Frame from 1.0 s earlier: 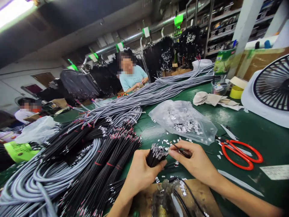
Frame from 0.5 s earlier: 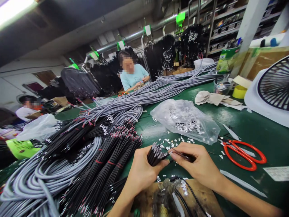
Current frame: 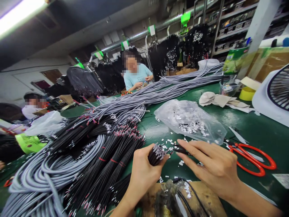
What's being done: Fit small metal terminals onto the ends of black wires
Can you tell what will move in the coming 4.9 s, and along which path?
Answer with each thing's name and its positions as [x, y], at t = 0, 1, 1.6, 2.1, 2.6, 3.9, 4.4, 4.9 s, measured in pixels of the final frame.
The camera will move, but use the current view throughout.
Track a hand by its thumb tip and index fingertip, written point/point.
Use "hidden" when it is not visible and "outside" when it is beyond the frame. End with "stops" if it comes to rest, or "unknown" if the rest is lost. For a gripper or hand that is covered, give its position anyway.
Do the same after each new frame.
bundle of black wires: [154, 156] [157, 158] [155, 157] [160, 162] [156, 152] [153, 155] [156, 157] [152, 158]
small dark snips: [183, 151] [178, 151] [191, 157] [190, 158] [208, 138] [184, 165] [190, 162] [181, 155]
left hand: [167, 155]/[159, 162] [168, 156]/[160, 163] [169, 158]/[162, 163] [175, 169]/[171, 170] [170, 155]/[161, 159] [167, 157]/[162, 163] [171, 161]/[168, 160] [166, 158]/[161, 162]
right hand: [183, 151]/[179, 141] [184, 155]/[179, 144] [180, 153]/[176, 148] [177, 157]/[179, 163] [191, 139]/[191, 145] [172, 164]/[175, 170] [181, 159]/[173, 153] [181, 156]/[176, 145]

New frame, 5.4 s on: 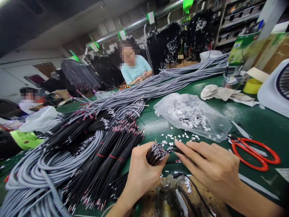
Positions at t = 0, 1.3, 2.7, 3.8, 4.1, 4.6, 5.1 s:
bundle of black wires: [154, 156] [152, 154] [157, 148] [155, 151] [155, 152] stops
small dark snips: [178, 150] [196, 151] [187, 152] [193, 159] [190, 153] [189, 155] [188, 157]
left hand: [166, 154]/[161, 160] [169, 156]/[165, 157] [169, 153]/[166, 153] [168, 151]/[164, 159] [169, 153]/[166, 159] [168, 153]/[163, 161] [169, 153]/[163, 160]
right hand: [183, 153]/[177, 143] [182, 148]/[178, 143] [177, 153]/[173, 153] [183, 154]/[172, 147] [181, 153]/[176, 142] [183, 152]/[177, 140] [181, 152]/[175, 146]

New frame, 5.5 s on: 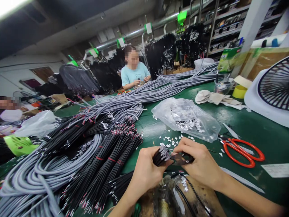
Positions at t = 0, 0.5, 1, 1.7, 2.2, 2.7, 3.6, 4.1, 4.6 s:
bundle of black wires: [159, 157] [159, 159] [156, 149] [154, 153] [155, 154] [155, 154] [154, 154] [156, 155] [157, 149]
small dark snips: [183, 158] [183, 147] [191, 143] [186, 149] hidden hidden [188, 152] [184, 153] [194, 140]
left hand: [170, 161]/[162, 167] [174, 166]/[168, 164] [165, 151]/[161, 151] [168, 155]/[162, 160] [166, 153]/[157, 162] [167, 154]/[159, 162] [168, 156]/[165, 165] [171, 158]/[167, 159] [167, 152]/[165, 155]
right hand: [177, 154]/[174, 157] [170, 157]/[178, 162] [185, 140]/[179, 133] [177, 151]/[171, 142] [180, 152]/[175, 142] [180, 153]/[175, 142] [173, 155]/[170, 149] [171, 152]/[178, 159] [185, 138]/[179, 133]

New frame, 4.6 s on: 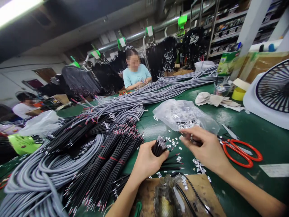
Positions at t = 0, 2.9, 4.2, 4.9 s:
bundle of black wires: [158, 149] [154, 164] stops
left hand: [168, 152]/[165, 155] outside outside outside
right hand: [185, 138]/[180, 133] outside outside outside

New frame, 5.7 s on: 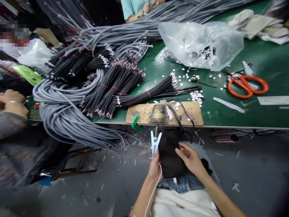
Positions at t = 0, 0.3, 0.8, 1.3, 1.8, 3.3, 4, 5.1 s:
black smartphone with white cable: [171, 154] [173, 154] [172, 153] [172, 151] [174, 152] [171, 151] [172, 149] [170, 144]
left hand: [161, 149]/[168, 147] [163, 149]/[171, 146] [162, 148]/[170, 146] [163, 146]/[171, 145] [164, 146]/[173, 144] [161, 145]/[168, 143] [160, 143]/[165, 141] [161, 148]/[163, 134]
right hand: [176, 152]/[175, 145] [175, 153]/[176, 141] [176, 150]/[176, 141] [173, 157]/[176, 136] [180, 153]/[180, 138] [180, 145]/[178, 139] [180, 147]/[180, 136] [179, 145]/[181, 133]

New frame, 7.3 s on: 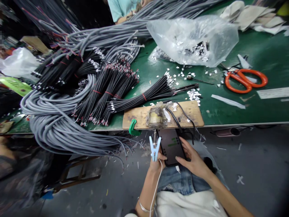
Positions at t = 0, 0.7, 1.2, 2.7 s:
left hand: [166, 158]/[165, 138] [169, 152]/[166, 139] [168, 158]/[165, 139] [170, 154]/[166, 139]
right hand: [177, 156]/[178, 137] [179, 155]/[178, 138] [177, 150]/[178, 138] [175, 157]/[179, 138]

